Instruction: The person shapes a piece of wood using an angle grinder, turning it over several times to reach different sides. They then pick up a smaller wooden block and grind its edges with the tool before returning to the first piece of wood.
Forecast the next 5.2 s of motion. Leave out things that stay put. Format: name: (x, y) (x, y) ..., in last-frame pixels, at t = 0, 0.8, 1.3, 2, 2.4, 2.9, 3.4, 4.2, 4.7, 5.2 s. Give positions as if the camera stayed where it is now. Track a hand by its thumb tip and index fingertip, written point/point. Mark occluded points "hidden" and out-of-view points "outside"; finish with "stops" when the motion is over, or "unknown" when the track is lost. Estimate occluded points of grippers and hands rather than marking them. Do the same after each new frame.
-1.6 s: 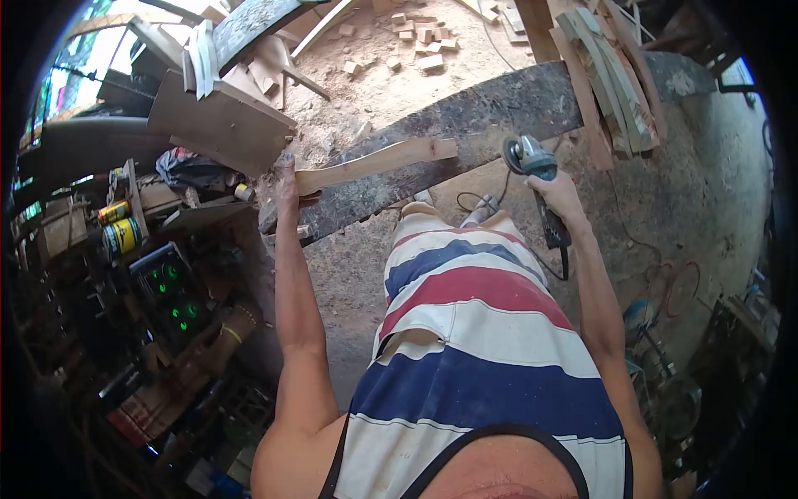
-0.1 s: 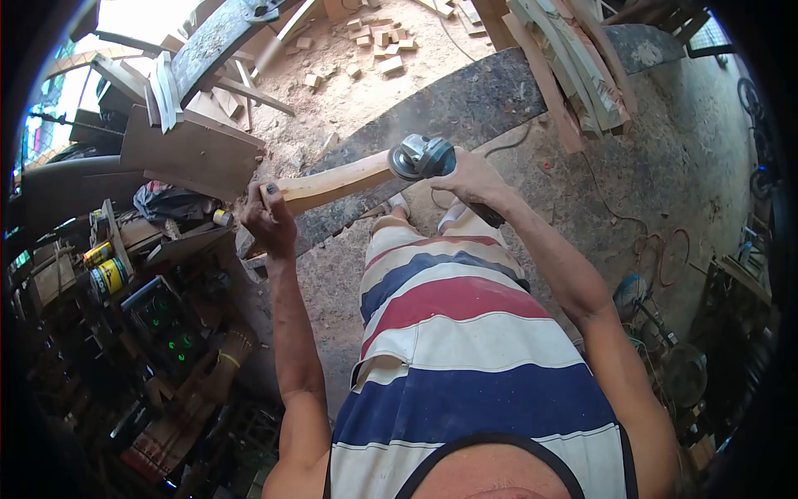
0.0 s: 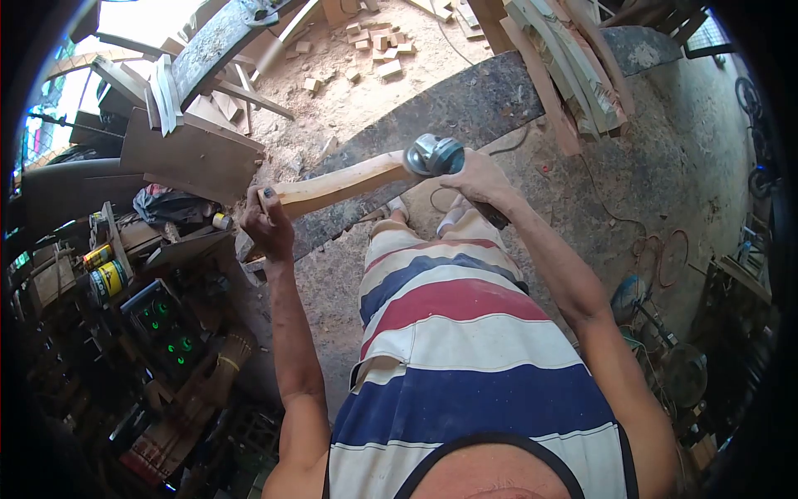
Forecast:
curved wooden piece: (349, 181) (316, 193) (302, 203) (339, 187) (352, 185) (324, 196) (345, 189) (349, 174) (346, 168) (424, 167)
teal angle grinder: (451, 163) (386, 182) (363, 183) (416, 176) (450, 165) (390, 178) (423, 161) (513, 193) (502, 240) (485, 253)
left hand: (268, 189)/(272, 196) (265, 191)/(274, 198) (268, 206)/(265, 199) (266, 197)/(278, 203) (267, 205)/(278, 204) (272, 202)/(280, 197) (271, 207)/(278, 202) (273, 180)/(273, 191) (310, 151)/(292, 178) (434, 130)/(408, 105)
right hand: (444, 182)/(460, 167) (377, 202)/(382, 167) (356, 209)/(367, 200) (409, 199)/(417, 172) (440, 185)/(456, 176) (380, 202)/(389, 172) (417, 184)/(434, 165) (501, 199)/(510, 203) (488, 241)/(496, 246) (478, 252)/(478, 261)

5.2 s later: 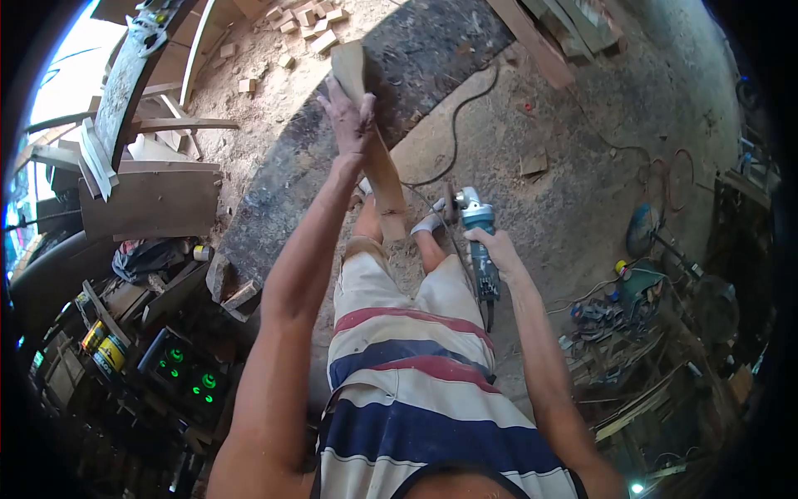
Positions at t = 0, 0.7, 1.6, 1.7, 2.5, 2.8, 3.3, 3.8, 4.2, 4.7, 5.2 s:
curved wooden piece: (373, 146) (373, 145) (374, 151) (375, 151) (373, 152) (373, 151) (369, 150) (369, 147) (356, 117) (307, 126) (325, 151)
teal angle grinder: (479, 233) (438, 204) (440, 227) (435, 237) (435, 262) (441, 267) (434, 239) (447, 263) (485, 276) (495, 251) (403, 206)
left hand: (373, 94)/(331, 74) (373, 91)/(325, 68) (373, 90)/(328, 67) (374, 90)/(331, 66) (373, 90)/(329, 66) (373, 90)/(330, 66) (371, 91)/(326, 66) (368, 91)/(326, 68) (392, 164)/(327, 127) (309, 209)/(295, 177) (294, 220)/(272, 198)
right hand: (470, 235)/(471, 245) (427, 202)/(432, 215) (430, 223)/(431, 235) (426, 237)/(427, 249) (427, 259)/(427, 269) (432, 268)/(434, 280) (427, 238)/(422, 249) (436, 266)/(437, 273) (473, 277)/(475, 281) (480, 251)/(487, 257) (393, 228)/(414, 206)

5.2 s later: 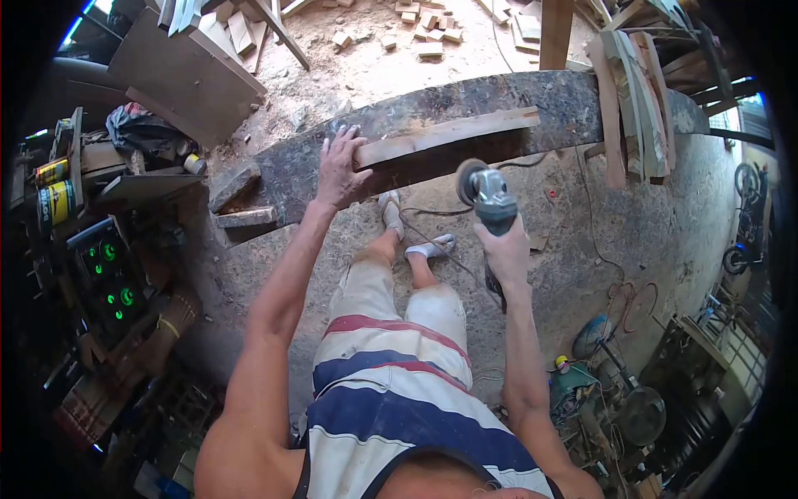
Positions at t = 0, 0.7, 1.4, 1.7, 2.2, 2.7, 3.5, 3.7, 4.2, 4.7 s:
teal angle grinder: (495, 210) (453, 166) (479, 155) (499, 150) (427, 167) (503, 148) (493, 163) (431, 167) (492, 156) (524, 263)
left hand: (371, 171)/(367, 139) (371, 166)/(374, 142) (370, 159)/(373, 140) (370, 160)/(374, 141) (371, 159)/(376, 140) (368, 162)/(375, 140) (364, 169)/(364, 142) (360, 169)/(360, 146) (366, 173)/(359, 146) (441, 156)/(450, 118)
right hand: (481, 223)/(500, 215) (447, 187)/(471, 169) (471, 175)/(494, 159) (488, 169)/(515, 157) (429, 190)/(450, 167) (493, 168)/(519, 155) (480, 181)/(508, 169) (431, 192)/(451, 162) (483, 179)/(507, 168) (510, 266)/(525, 263)

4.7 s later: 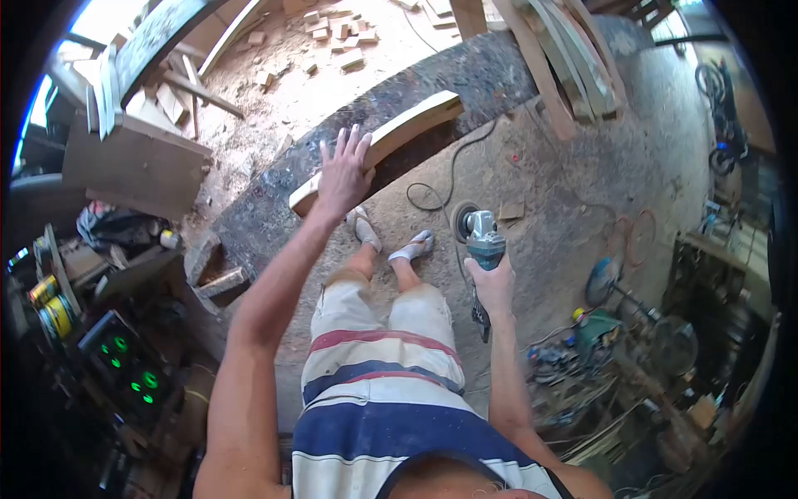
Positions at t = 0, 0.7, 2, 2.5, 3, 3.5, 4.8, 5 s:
curved wooden piece: (380, 141) (423, 139) (425, 146) (423, 148) (424, 146) (426, 136) (375, 140) (381, 141)
teal angle grinder: (485, 251) (482, 256) (471, 244) (473, 235) (476, 246) (501, 259) (486, 233) (480, 229)
left hand: (371, 171)/(367, 133) (435, 110)/(409, 72) (432, 107)/(408, 70) (428, 105)/(405, 69) (429, 106)/(406, 71) (438, 102)/(384, 77) (379, 109)/(325, 101) (383, 111)/(338, 96)
right hand: (470, 258)/(487, 249) (480, 250)/(472, 258) (468, 236)/(462, 249) (468, 227)/(463, 241) (470, 242)/(467, 253) (494, 257)/(493, 266) (481, 228)/(477, 239) (474, 223)/(470, 236)

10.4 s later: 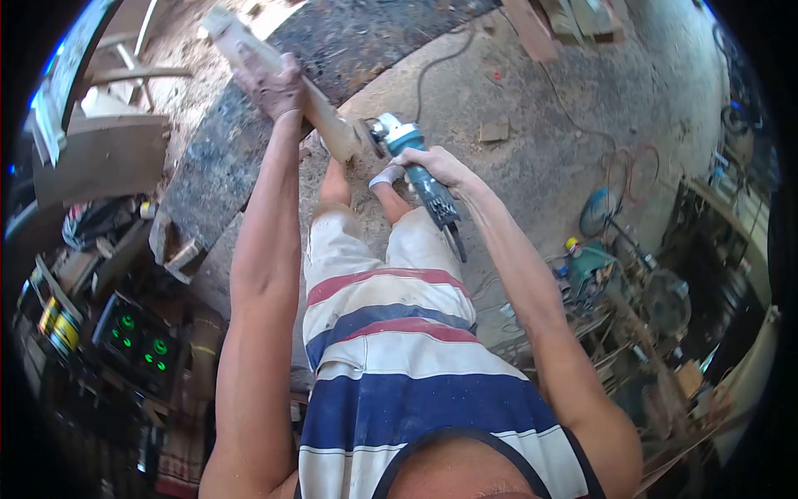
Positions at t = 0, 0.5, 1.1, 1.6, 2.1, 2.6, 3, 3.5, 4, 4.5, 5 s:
curved wooden piece: (297, 87) (292, 85) (298, 88) (300, 94) (298, 91) (294, 85) (292, 86) (278, 74) (238, 72) (195, 151) (198, 136)
teal angle grinder: (414, 162) (415, 162) (411, 168) (415, 168) (420, 170) (418, 171) (413, 168) (462, 184) (481, 217) (337, 86) (310, 74)
left hand: (288, 55)/(238, 46) (287, 54)/(236, 49) (287, 54)/(237, 46) (288, 56)/(238, 48) (287, 52)/(236, 45) (288, 53)/(238, 46) (287, 54)/(238, 47) (233, 50)/(198, 72) (166, 53)/(177, 51) (141, 206)/(149, 185) (135, 183)/(145, 172)
right hand: (401, 158)/(404, 173) (401, 162)/(408, 175) (399, 168)/(408, 181) (402, 171)/(411, 178) (409, 170)/(419, 181) (404, 168)/(409, 180) (399, 164)/(400, 178) (447, 186)/(454, 191) (461, 218)/(472, 213) (319, 122)/(344, 95) (295, 105)/(332, 77)

